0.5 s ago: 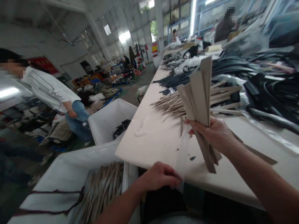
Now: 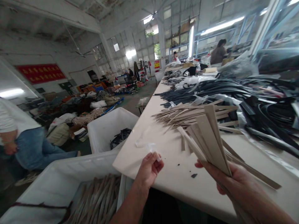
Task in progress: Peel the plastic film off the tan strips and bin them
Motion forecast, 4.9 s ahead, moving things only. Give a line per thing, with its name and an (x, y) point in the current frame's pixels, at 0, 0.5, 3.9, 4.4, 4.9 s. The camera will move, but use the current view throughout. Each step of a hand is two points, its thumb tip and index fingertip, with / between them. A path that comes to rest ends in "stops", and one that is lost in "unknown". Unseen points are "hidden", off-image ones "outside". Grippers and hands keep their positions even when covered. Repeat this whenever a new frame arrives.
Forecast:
bundle of tan strips: (216, 156) (207, 199) hidden hidden hidden
clear plastic film piece: (152, 149) (163, 148) hidden hidden hidden
clear plastic film piece: (142, 141) (142, 141) (142, 141) (142, 141) (150, 138)
left hand: (157, 153)/(156, 156) (167, 152)/(169, 155) (93, 175)/(95, 178) (126, 149)/(127, 146) (150, 147)/(149, 146)
right hand: (203, 163)/(199, 169) (220, 214)/(209, 200) unknown

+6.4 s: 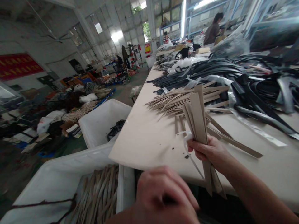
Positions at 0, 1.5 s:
bundle of tan strips: (202, 137) (202, 147)
clear plastic film piece: (190, 149) (157, 137)
right hand: (187, 142)/(191, 149) (196, 149)/(193, 155)

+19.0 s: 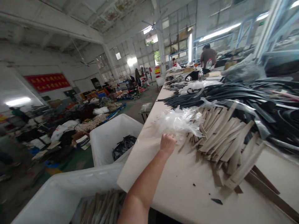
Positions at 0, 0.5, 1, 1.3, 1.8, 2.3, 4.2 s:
bundle of tan strips: hidden (256, 175) (221, 216) (209, 199) (196, 190) (220, 203) (197, 194)
clear plastic film piece: hidden (192, 174) outside outside (201, 221) (161, 178) hidden
single tan strip: hidden hidden hidden hidden hidden (188, 185) (169, 186)
left hand: (175, 138)/(176, 142) (188, 175)/(195, 175) outside (197, 216)/(199, 209) outside (160, 182)/(162, 188) (168, 183)/(172, 181)

